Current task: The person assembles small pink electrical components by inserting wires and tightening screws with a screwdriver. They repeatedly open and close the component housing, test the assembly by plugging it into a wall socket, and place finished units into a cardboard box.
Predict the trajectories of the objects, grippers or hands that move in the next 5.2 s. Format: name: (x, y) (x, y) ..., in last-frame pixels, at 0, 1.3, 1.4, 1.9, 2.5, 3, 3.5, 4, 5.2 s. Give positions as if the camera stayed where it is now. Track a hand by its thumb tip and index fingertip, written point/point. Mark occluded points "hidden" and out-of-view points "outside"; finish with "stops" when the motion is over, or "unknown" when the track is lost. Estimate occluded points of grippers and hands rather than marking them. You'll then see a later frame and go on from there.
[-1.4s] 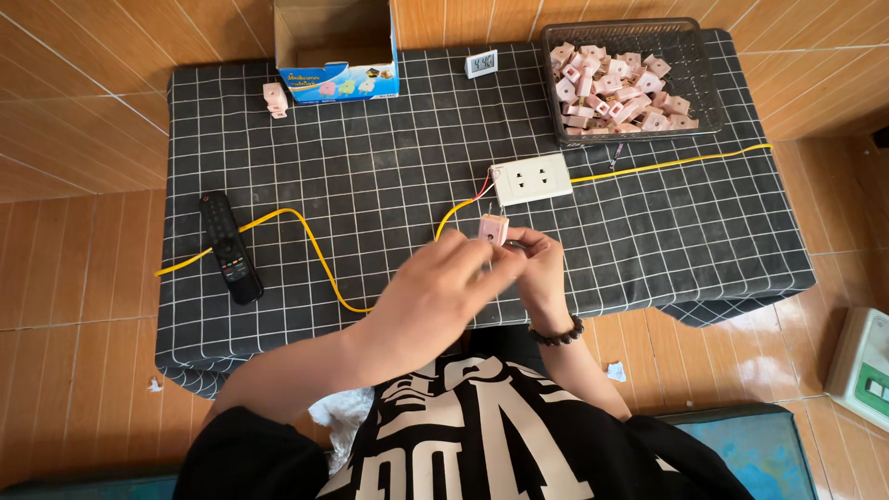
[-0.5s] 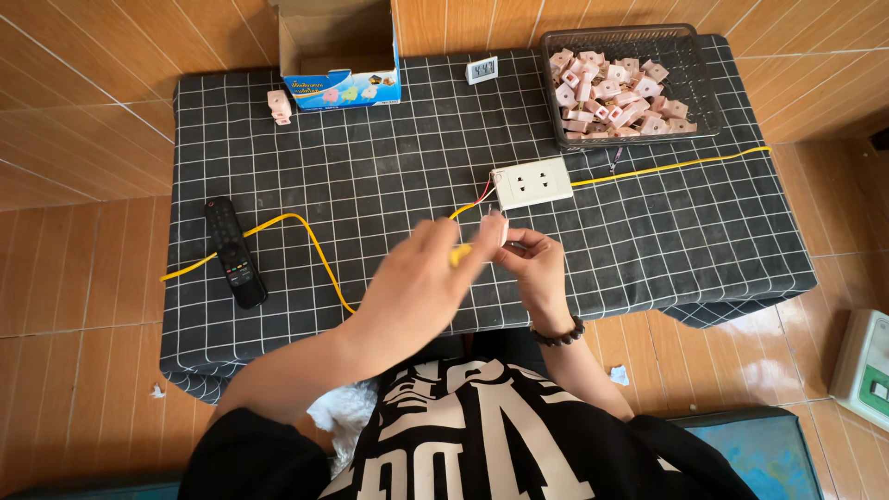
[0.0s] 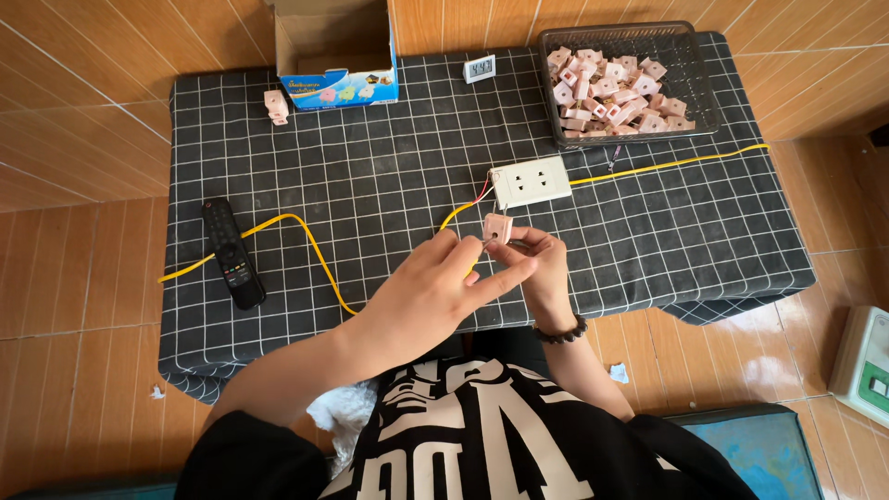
yellow-handled screwdriver: (475, 256) (391, 217) (395, 212) (404, 207) (402, 206) stops
pink plug adapter: (496, 229) (433, 140) (406, 117) (369, 41) (389, 54) (394, 63) (377, 54) (347, 61) (344, 64)
left hand: (479, 267)/(527, 256) (391, 225)/(385, 214) (396, 220)/(389, 213) (404, 216)/(396, 209) (402, 212)/(395, 206) (401, 212)/(394, 205) (401, 211)/(393, 205) (405, 208)/(397, 203) (404, 205)/(395, 201)
right hand: (483, 246)/(494, 237) (431, 145)/(438, 133) (405, 120)/(410, 109) (368, 33)/(383, 34) (391, 55)/(399, 49) (394, 64)/(401, 56) (381, 58)/(393, 51) (346, 56)/(356, 53) (396, 142)/(397, 136)

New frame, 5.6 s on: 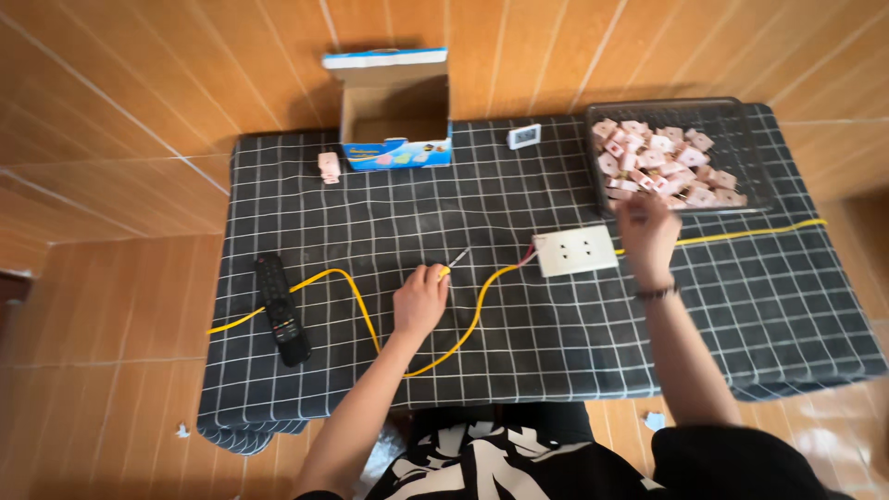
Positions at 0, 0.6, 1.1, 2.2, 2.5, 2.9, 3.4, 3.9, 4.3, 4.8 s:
yellow-handled screwdriver: (446, 269) (446, 275) (430, 266) (526, 365) (516, 340) (501, 310) (501, 310) (502, 315) (499, 321) (500, 324)
pink plug adapter: hidden (645, 159) (624, 230) (570, 311) (569, 300) (563, 289) (550, 298) (558, 300) (554, 304) (557, 307)
left hand: (448, 279)/(440, 269) (446, 282)/(438, 274) (423, 269)/(424, 264) (521, 384)/(516, 361) (506, 355)/(519, 337) (493, 304)/(488, 308) (490, 300)/(490, 304) (501, 320)/(499, 291) (491, 314)/(497, 312) (490, 337)/(500, 305)
right hand: (619, 205)/(627, 202) (615, 161)/(625, 164) (633, 239)/(613, 224) (576, 335)/(564, 303) (568, 316)/(568, 289) (557, 298)/(562, 272) (549, 304)/(550, 288) (552, 306)/(556, 288) (549, 313)/(554, 294) (551, 315)/(556, 295)

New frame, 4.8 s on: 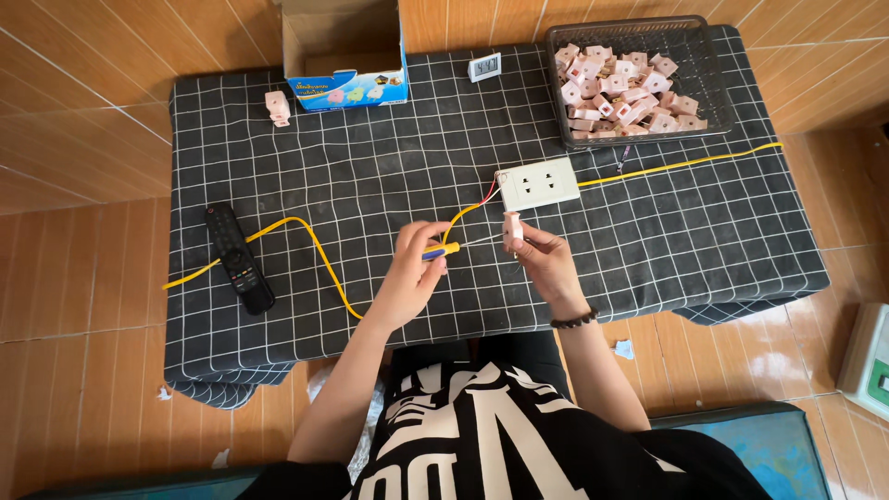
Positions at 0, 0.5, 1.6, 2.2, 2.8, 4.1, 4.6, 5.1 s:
yellow-handled screwdriver: (451, 247) (448, 251) (445, 245) (438, 249) (434, 254) (463, 255) (459, 246) (448, 242)
pink plug adapter: (513, 231) (508, 233) (507, 227) (495, 231) (497, 226) (516, 223) (518, 223) (509, 219)
left hand: (442, 261)/(450, 227) (439, 253)/(443, 232) (448, 251)/(437, 210) (427, 237)/(434, 245) (428, 249)/(429, 251) (469, 268)/(469, 239) (452, 256)/(460, 229) (439, 252)/(442, 216)
right hand: (506, 238)/(512, 219) (506, 240)/(510, 225) (504, 235)/(509, 216) (488, 246)/(499, 222) (491, 239)/(502, 215) (525, 233)/(520, 219) (524, 232)/(524, 219) (513, 228)/(512, 214)

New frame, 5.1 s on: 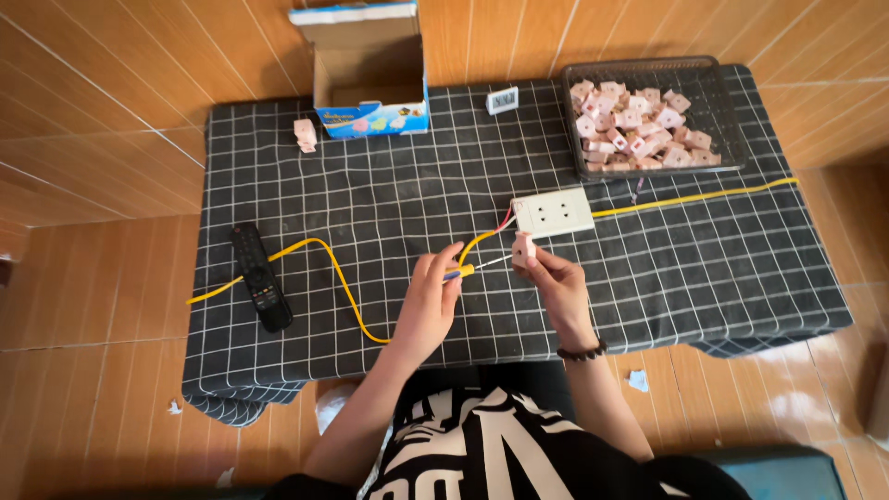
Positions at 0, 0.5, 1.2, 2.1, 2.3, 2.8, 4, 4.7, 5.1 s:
yellow-handled screwdriver: (465, 271) (419, 220) (441, 115) (420, 136) (422, 150) (431, 128) stops
pink plug adapter: (524, 250) (517, 230) (511, 186) (491, 181) (500, 173) (486, 179) (499, 187) (491, 206) (453, 171)
pink plug housing cover: hidden hidden hidden hidden hidden hidden (463, 175) (460, 205) (460, 205)
left hand: (455, 281)/(460, 245) (446, 244)/(442, 216) (449, 201)/(446, 170) (416, 184)/(411, 182) (414, 199)/(412, 190) (464, 200)/(461, 167) (465, 195)/(456, 159) (481, 207)/(493, 184) (445, 180)/(440, 175)
right hand: (528, 259)/(527, 245) (517, 238)/(519, 224) (506, 194)/(510, 180) (489, 192)/(496, 173) (497, 185)/(505, 166) (485, 189)/(488, 174) (515, 186)/(500, 178) (495, 203)/(486, 206) (479, 213)/(479, 189)

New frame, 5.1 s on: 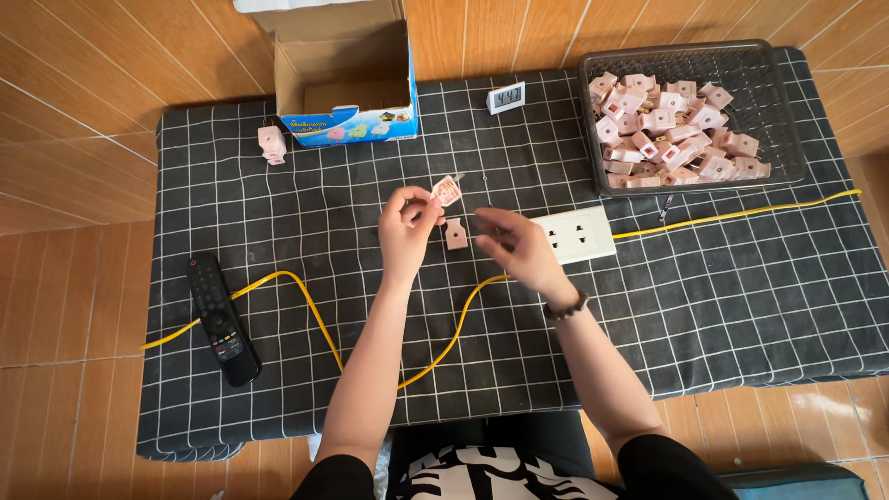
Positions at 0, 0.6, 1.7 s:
pink plug adapter: (446, 192) (497, 211) (531, 201)
left hand: (436, 202)/(430, 197) (484, 227)/(481, 221) (406, 233)/(390, 206)
right hand: (478, 242)/(477, 212) (508, 207)/(499, 195) (534, 195)/(526, 187)

